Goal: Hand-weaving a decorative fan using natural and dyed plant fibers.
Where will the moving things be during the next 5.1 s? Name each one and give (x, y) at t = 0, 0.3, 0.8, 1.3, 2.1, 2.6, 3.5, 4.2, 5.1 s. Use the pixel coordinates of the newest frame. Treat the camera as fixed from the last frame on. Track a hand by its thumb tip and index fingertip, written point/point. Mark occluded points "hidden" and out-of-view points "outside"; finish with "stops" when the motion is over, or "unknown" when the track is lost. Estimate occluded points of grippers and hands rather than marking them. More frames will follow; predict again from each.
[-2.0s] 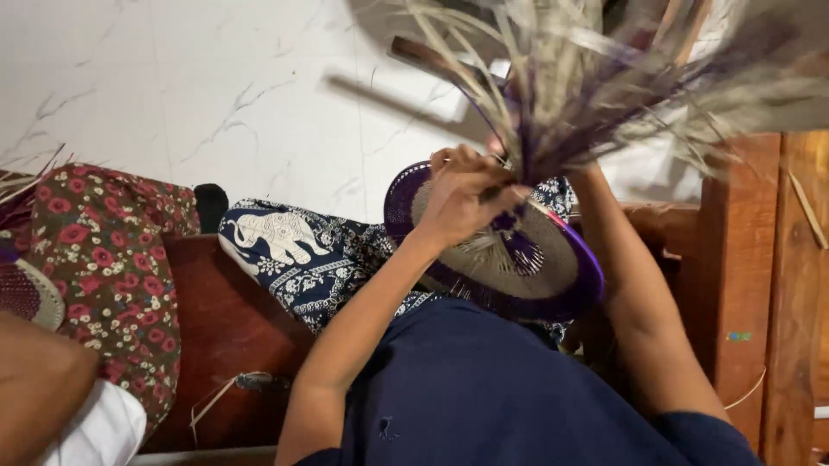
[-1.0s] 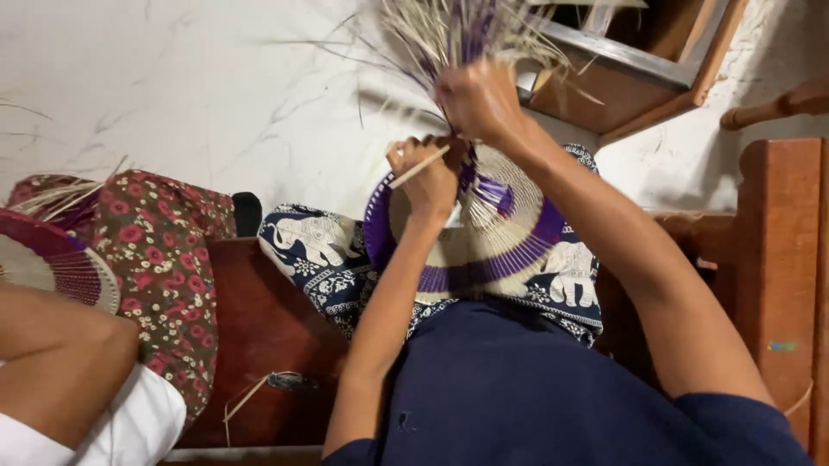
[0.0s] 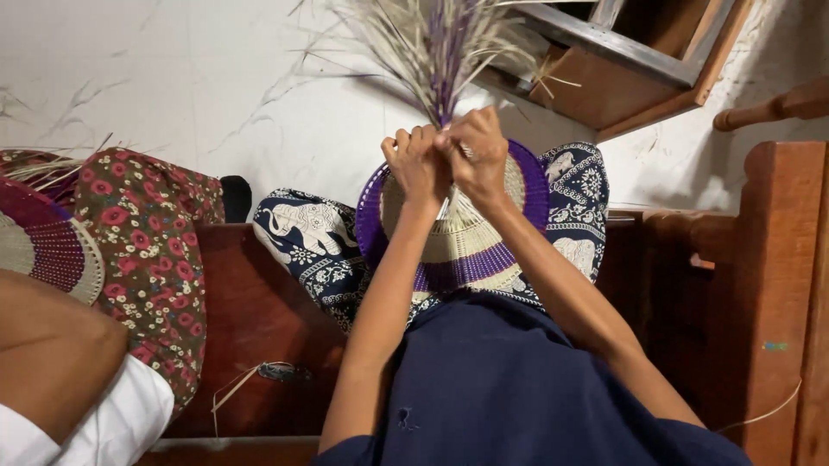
purple and cream woven fan with loose fiber ends: (453, 205) (452, 201) (455, 200) (460, 201) (456, 200) (445, 217) (431, 219) (485, 116) (476, 96)
left hand: (439, 137)/(438, 140) (439, 132)/(433, 152) (438, 147)/(435, 154) (445, 150)/(450, 143) (437, 152)/(441, 147) (452, 170)/(444, 169) (425, 171)/(425, 146) (390, 106)/(386, 95) (369, 144)/(374, 136)
right hand: (438, 133)/(444, 139) (462, 138)/(464, 137) (456, 159)/(461, 158) (452, 128)/(462, 134) (440, 147)/(434, 144) (441, 169)/(463, 168) (434, 153)/(450, 159) (448, 125)/(442, 130) (448, 180)/(449, 181)

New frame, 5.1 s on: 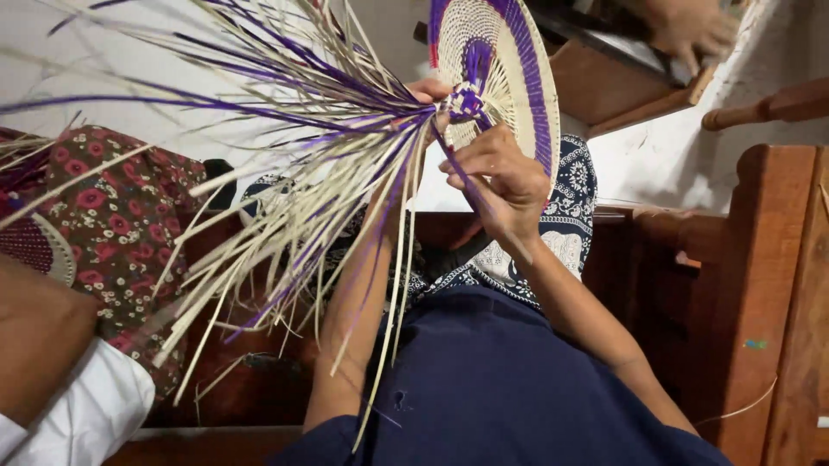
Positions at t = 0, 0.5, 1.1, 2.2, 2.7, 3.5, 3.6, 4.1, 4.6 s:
purple and cream woven fan with loose fiber ends: (475, 91) (475, 92) (471, 103) (476, 197) (490, 197) (501, 197) (504, 199) (498, 199) (454, 176)
left hand: (362, 135)/(369, 128) (346, 153)/(358, 145) (358, 163)/(372, 149) (482, 127)/(492, 101) (504, 123)/(510, 104) (505, 124)/(506, 124) (500, 127)/(504, 127) (499, 121)/(491, 134) (525, 84)/(502, 100)
right hand: (447, 179)/(448, 180) (471, 142)/(477, 128) (444, 132)/(450, 132) (508, 96)/(508, 99) (514, 106)/(516, 109) (517, 131)/(526, 117) (516, 133)/(523, 129) (508, 117)/(507, 125) (532, 135)/(524, 122)

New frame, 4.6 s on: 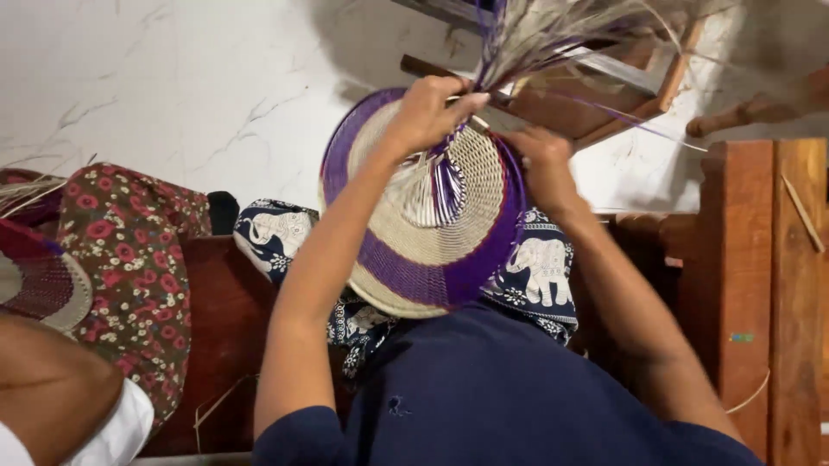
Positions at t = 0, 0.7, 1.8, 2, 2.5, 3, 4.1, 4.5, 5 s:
purple and cream woven fan with loose fiber ends: (434, 185) (382, 241) (326, 191) (338, 233) (346, 241) (322, 258) (477, 201) (477, 186) (458, 199)
left hand: (490, 97)/(473, 113) (471, 201)/(449, 197) (455, 197)/(448, 188) (455, 217)/(436, 203) (453, 203)/(433, 193) (410, 193)/(384, 199) (320, 99)/(336, 82) (187, 123)/(212, 68) (458, 146)/(441, 155)
right hand: (502, 143)/(493, 131) (499, 183)/(491, 165) (464, 197)/(477, 188) (476, 190)/(486, 190) (492, 166)/(491, 164) (686, 119)/(704, 48) (463, 147)/(488, 125) (471, 137)/(494, 120) (457, 123)/(462, 108)

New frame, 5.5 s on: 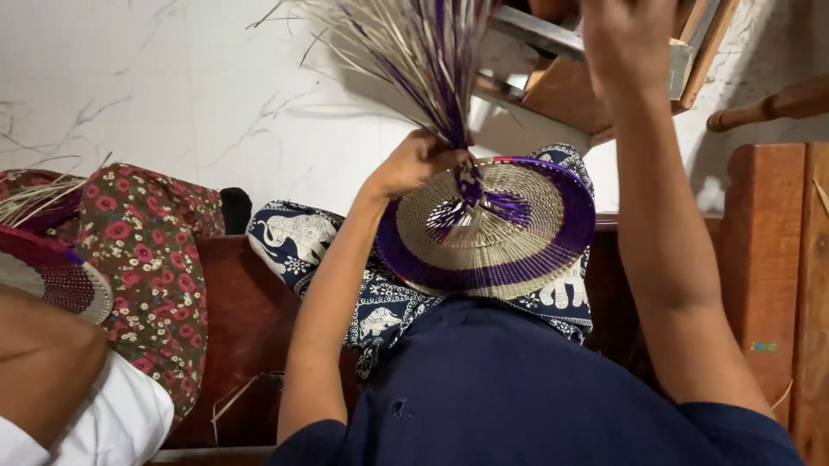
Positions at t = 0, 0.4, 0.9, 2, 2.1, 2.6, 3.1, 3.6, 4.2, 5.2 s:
purple and cream woven fan with loose fiber ends: (477, 207) (482, 214) (471, 213) (459, 198) (463, 200) stops
left hand: (469, 157)/(476, 141) (485, 172)/(487, 166) (449, 174)/(457, 153) (454, 145)/(439, 154) (458, 143)/(442, 152) (462, 148)/(455, 150) (467, 135)/(442, 156) (472, 146)/(448, 159) (464, 139)/(457, 155) (465, 142)/(466, 151)
right hand: outside (427, 73)/(432, 80) (469, 156)/(469, 152) (488, 139)/(490, 141) (495, 137)/(494, 140) (490, 131)/(489, 125) (469, 135)/(477, 128) (469, 136)/(474, 127) (478, 102)/(478, 107) (470, 127)/(481, 127)

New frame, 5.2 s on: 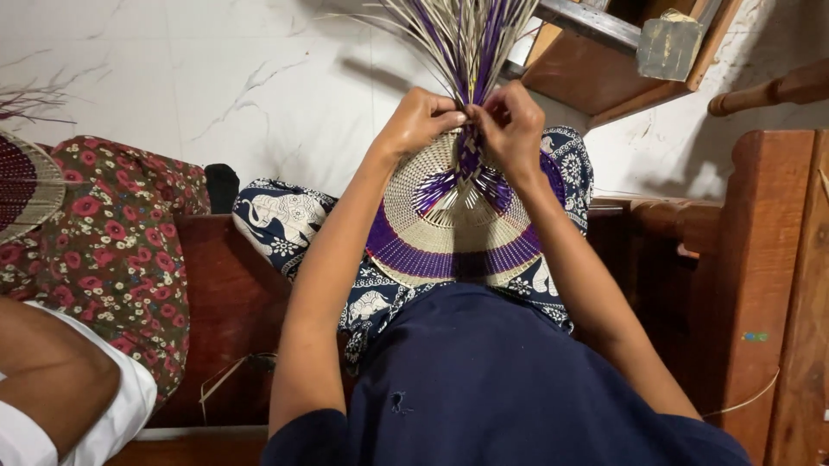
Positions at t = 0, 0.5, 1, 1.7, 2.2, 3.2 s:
left hand: (467, 122)/(467, 131) (455, 132)/(458, 135) (464, 124)/(450, 141) (464, 117)/(443, 135) (470, 121)/(460, 133) (466, 132)/(466, 136)

